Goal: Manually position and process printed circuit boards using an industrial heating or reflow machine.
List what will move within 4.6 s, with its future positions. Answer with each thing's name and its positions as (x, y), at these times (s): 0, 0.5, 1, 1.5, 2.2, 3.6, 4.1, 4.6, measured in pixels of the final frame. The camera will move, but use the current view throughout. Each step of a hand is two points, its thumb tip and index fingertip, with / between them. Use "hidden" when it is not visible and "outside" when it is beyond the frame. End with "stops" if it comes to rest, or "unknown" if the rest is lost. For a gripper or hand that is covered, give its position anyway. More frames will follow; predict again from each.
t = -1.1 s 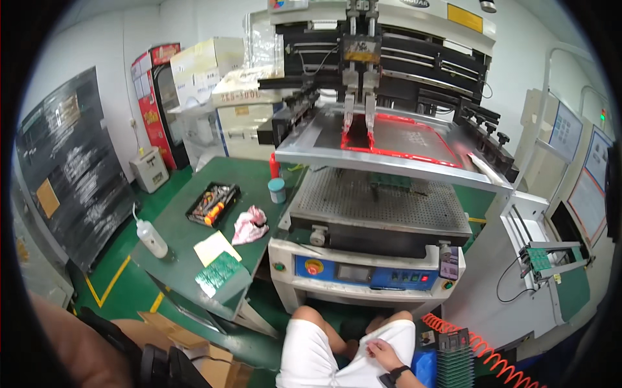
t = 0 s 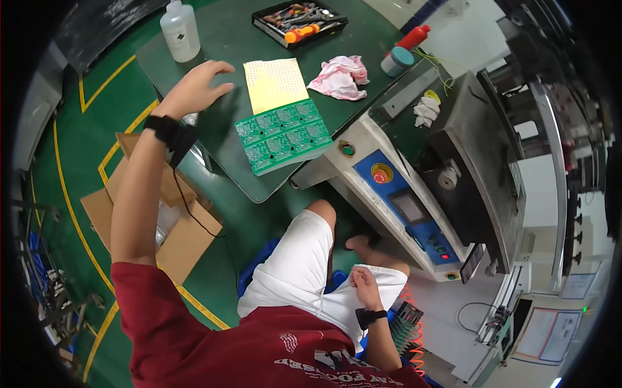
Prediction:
crumpled white rag: (426, 112) (426, 112) (426, 112) (424, 113) (384, 81) (342, 33) stops
left hand: (227, 84)/(230, 69) (249, 83)/(247, 62) (249, 83)/(247, 66) (249, 83)/(248, 65) (247, 84)/(246, 67) (244, 84)/(245, 66) (242, 86)/(242, 68) (246, 82)/(245, 65)
right hand: (355, 273)/(352, 270) (390, 210)/(391, 194) (414, 128)/(423, 106) (425, 121)/(428, 114) (388, 107)/(388, 90) (403, 125)/(404, 118) (481, 151)/(488, 140) (499, 125)/(505, 116)

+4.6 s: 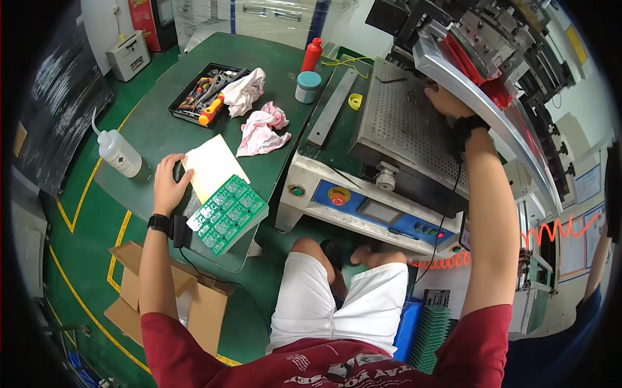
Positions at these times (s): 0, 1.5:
yellow sticker sheet: (215, 166) (182, 152)
left hand: (190, 171)/(183, 157) (149, 182)/(141, 157)
right hand: (430, 92)/(433, 80) (342, 267)/(337, 227)

